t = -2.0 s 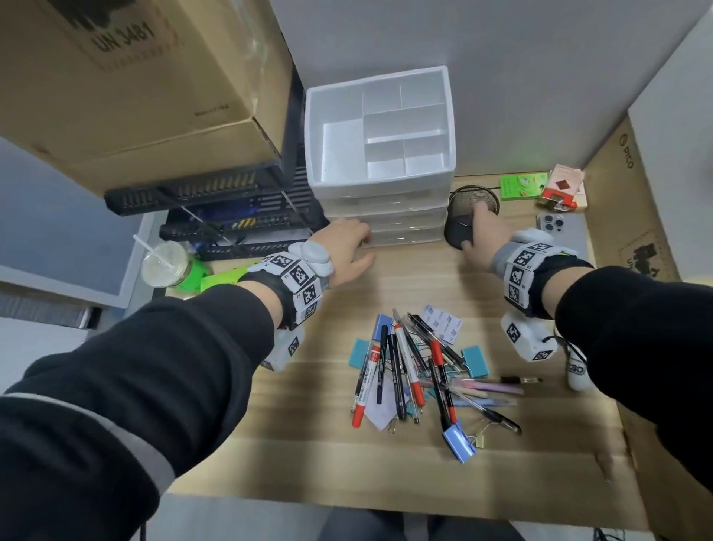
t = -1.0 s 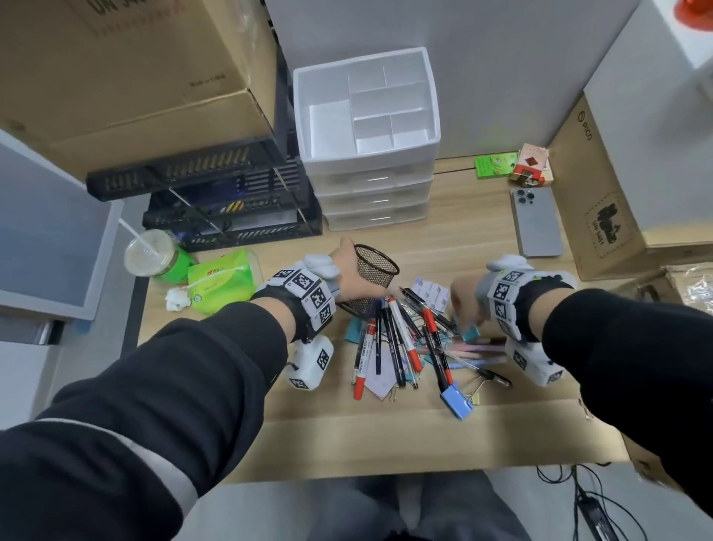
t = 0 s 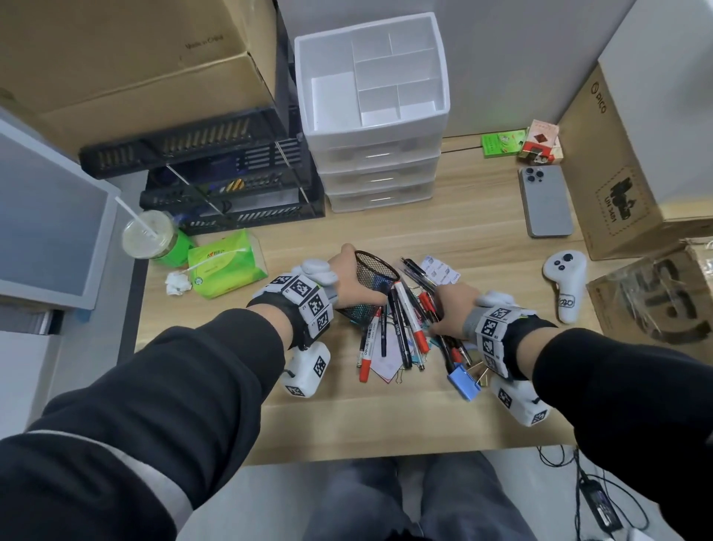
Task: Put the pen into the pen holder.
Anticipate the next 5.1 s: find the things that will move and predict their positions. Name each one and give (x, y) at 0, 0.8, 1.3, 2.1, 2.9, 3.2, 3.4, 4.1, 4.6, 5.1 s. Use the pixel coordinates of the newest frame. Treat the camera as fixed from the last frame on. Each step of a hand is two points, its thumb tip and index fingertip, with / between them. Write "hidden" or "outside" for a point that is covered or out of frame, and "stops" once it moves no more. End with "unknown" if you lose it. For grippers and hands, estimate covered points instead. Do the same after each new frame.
black mesh pen holder: (369, 286) (371, 288) (363, 295) (390, 288) (388, 292) (388, 291) (388, 287) (385, 278) (382, 276) (357, 277)
bunch of red and black pens: (435, 319) (440, 313) (426, 249) (406, 272) (405, 276) (405, 276) (404, 269) hidden hidden (374, 260)
bunch of pink and blue pens: (482, 329) (482, 329) (482, 329) (482, 329) (447, 327) (445, 329) (453, 311) (422, 225) (393, 248) (369, 254)
left hand: (388, 301)/(356, 263) (384, 317)/(366, 250) (371, 333)/(364, 267) (390, 324)/(388, 257) (389, 327)/(384, 262) (389, 326)/(384, 260) (389, 323)/(382, 255) (392, 313)/(379, 244) (393, 305)/(380, 237) (367, 315)/(350, 248)
right hand: (427, 325)/(441, 312) (439, 320)/(444, 311) (424, 238)/(429, 233) (480, 321)/(472, 323) (467, 341)/(466, 332) (469, 340)/(468, 338) (471, 314)/(475, 320) (408, 225)/(416, 227) (396, 250)/(390, 230) (438, 281)/(440, 267)

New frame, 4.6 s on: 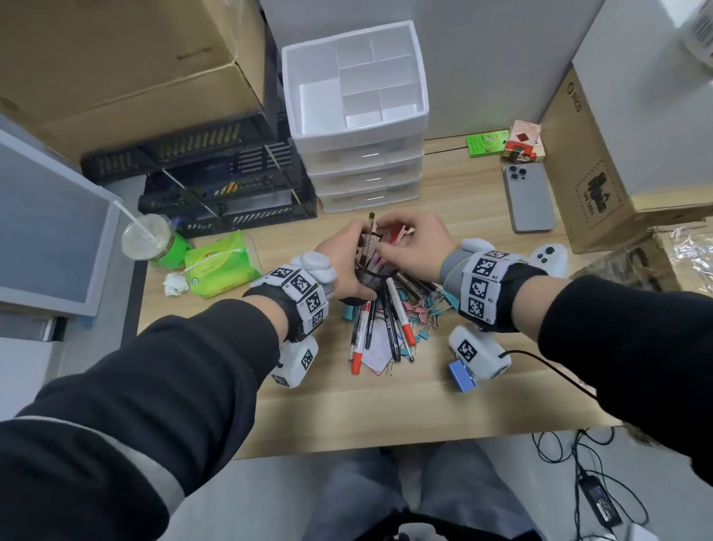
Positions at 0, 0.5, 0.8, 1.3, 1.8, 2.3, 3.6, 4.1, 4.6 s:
black mesh pen holder: (369, 271) (345, 273) (341, 278) (340, 277) (343, 276) (338, 279) (325, 292) (325, 296) (322, 298)
bunch of pink and blue pens: (375, 242) (353, 250) (347, 252) (339, 251) hidden hidden hidden hidden hidden
bunch of black gel pens: (413, 287) (413, 287) (384, 261) (376, 249) (332, 213) (312, 262) (264, 271) hidden hidden
bunch of black pens with a red marker: (393, 320) (393, 320) (393, 320) (393, 320) (393, 320) (393, 320) (387, 307) (340, 247) (324, 279)
left hand: (380, 298)/(366, 234) (355, 309)/(338, 246) (352, 313)/(336, 253) (348, 312)/(330, 252) (348, 310)/(335, 252) (346, 313)/(328, 252) (334, 320)/(311, 266) (333, 326)/(313, 268) (331, 329)/(314, 269)
right hand: (380, 245)/(374, 226) (425, 276)/(426, 262) (412, 289)/(416, 272) (409, 285)/(413, 277) (345, 248)/(353, 243) (354, 238)/(355, 231) (378, 293)/(392, 287) (338, 236)/(345, 232) (322, 246)/(330, 241)

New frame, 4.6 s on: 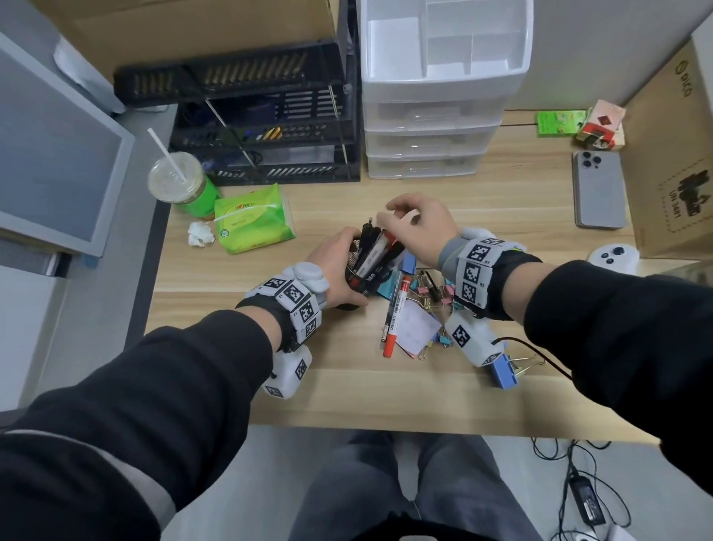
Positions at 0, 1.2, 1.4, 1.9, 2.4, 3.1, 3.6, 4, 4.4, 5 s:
black mesh pen holder: (365, 270) (362, 273) (367, 273) (377, 275) (371, 278) (379, 275) (378, 275) (401, 255) (453, 233) (519, 183)
bunch of black pens with a red marker: (377, 250) (369, 259) (370, 264) (385, 261) (380, 261) (386, 260) (380, 259) (412, 237) (467, 212) (545, 155)
white marker with red cap: (397, 316) (418, 268) (401, 228) (373, 258) (367, 259) (373, 258) (374, 257) (399, 236) (451, 212) (528, 155)
clear pen with black clip: (430, 287) (430, 287) (430, 287) (430, 287) (428, 284) (439, 209) (399, 245) hidden hidden hidden
left hand: (373, 305)/(359, 237) (365, 309)/(350, 239) (367, 310)/(355, 241) (379, 314)/(368, 245) (376, 312)/(362, 247) (381, 313)/(367, 242) (383, 311)/(372, 244) (404, 294)/(394, 226) (457, 272)/(453, 193) (439, 222)/(435, 179)
right hand: (379, 213)/(385, 208) (427, 240)/(425, 239) (424, 204)/(425, 201) (398, 225)/(401, 228) (438, 294)/(436, 290) (436, 206)/(439, 199) (387, 258)/(385, 238) (456, 261)/(454, 226) (442, 263)/(441, 228) (509, 199)/(518, 169)

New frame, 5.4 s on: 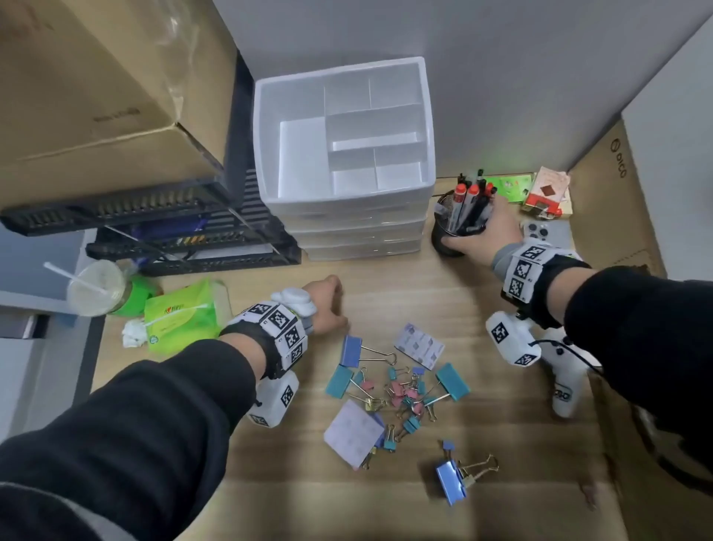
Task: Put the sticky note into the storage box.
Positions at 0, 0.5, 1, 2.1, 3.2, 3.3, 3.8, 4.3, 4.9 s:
bunch of black pens with a red marker: (471, 205) (472, 191) stops
lilac sticky note pad: (354, 433) (354, 433) (354, 433) (364, 432) (309, 293) (299, 223) (292, 151) (286, 148) (292, 144)
white printed sticky note pack: (419, 346) (419, 346) (411, 341) (413, 363) (326, 294) (313, 235) (300, 149) (296, 143) (305, 138)
left hand: (346, 319)/(338, 292) (341, 327)/(334, 304) (324, 383)/(313, 369) (359, 449)/(343, 419) (305, 267)/(307, 283) (282, 224)/(281, 245) (278, 214)/(267, 214) (282, 201)/(272, 223) (291, 284)/(303, 248)
right hand: (443, 239)/(478, 205) (458, 252)/(483, 236) (414, 360)/(428, 336) (413, 366)/(423, 362) (317, 277)/(316, 272) (304, 211)/(304, 204) (289, 127)/(288, 120) (327, 167)/(320, 162) (332, 182)/(316, 167)

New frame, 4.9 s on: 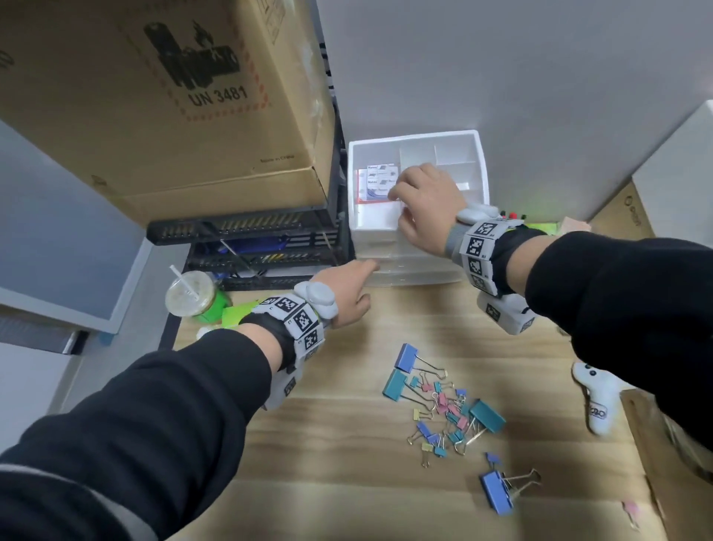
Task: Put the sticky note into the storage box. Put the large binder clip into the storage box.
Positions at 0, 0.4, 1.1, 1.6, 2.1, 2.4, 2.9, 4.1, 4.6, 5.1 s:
large teal binder clip: (396, 384) (396, 384) (399, 393) (391, 385) (420, 384) (416, 376) (386, 381) (338, 377) (338, 370) (356, 369)
large teal binder clip: (487, 416) (487, 416) (488, 418) (465, 400) (435, 382) (423, 380) (394, 378) (347, 376) (345, 369) (363, 368)
large blue binder clip: (497, 492) (497, 492) (497, 492) (497, 492) (497, 492) (497, 492) (497, 492) (420, 351) (412, 345) (411, 346)
left hand: (368, 293)/(376, 266) (380, 367)/(386, 345) (391, 404)/(402, 379) (401, 398)/(391, 377) (432, 378)/(434, 376) (434, 351)/(425, 360) (400, 360)/(406, 365) (367, 357)/(354, 370) (362, 359)/(350, 361) (390, 357)/(370, 361)
right hand: (410, 213)/(398, 202) (471, 335)/(458, 325) (494, 439)/(475, 410) (451, 412)/(463, 392) (429, 386)/(438, 370) (425, 370)/(432, 366) (533, 496)/(517, 456) (441, 367)/(441, 360) (435, 362)/(437, 362) (436, 362)/(439, 360)

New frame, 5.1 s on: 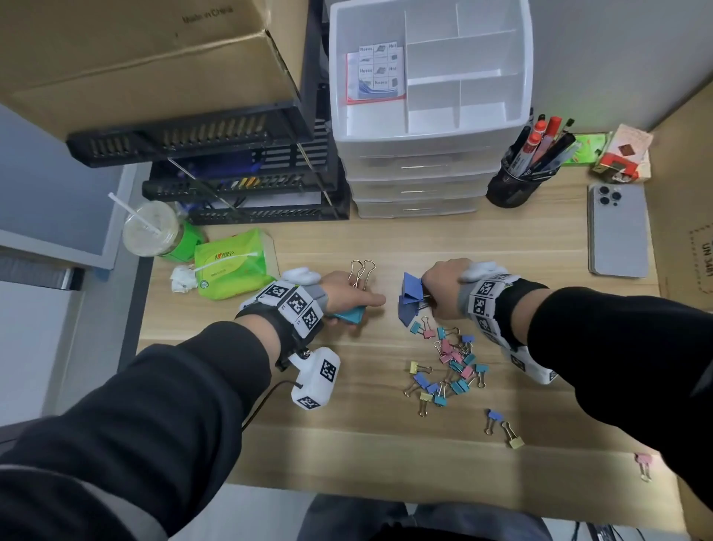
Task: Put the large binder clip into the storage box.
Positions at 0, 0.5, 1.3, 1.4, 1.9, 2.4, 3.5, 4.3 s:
large teal binder clip: (348, 315) (357, 313) (370, 287) (370, 274) (368, 168) (417, 20) (408, 48) (407, 38)
large teal binder clip: (355, 313) (366, 311) (377, 284) (378, 271) (377, 164) (431, 20) (423, 43) (425, 33)
large blue binder clip: (412, 288) (406, 271) (412, 281) (413, 271) (438, 122) outside (498, 31) (499, 47)
large blue binder clip: (408, 309) (403, 291) (401, 284) (402, 272) (425, 134) (468, 8) (499, 44) (498, 56)
left hand: (387, 301)/(364, 305) (405, 292)/(388, 304) (424, 275)/(396, 270) (423, 260)/(394, 258) (431, 128)/(398, 149) (483, 29)/(450, 29) (411, 28)/(417, 29) (426, 34)/(427, 7)
right hand: (441, 306)/(444, 304) (410, 307)/(420, 300) (422, 282)/(436, 284) (430, 271)/(437, 266) (452, 98)/(447, 149) outside (487, 13)/(487, 14) (503, 27)/(492, 17)

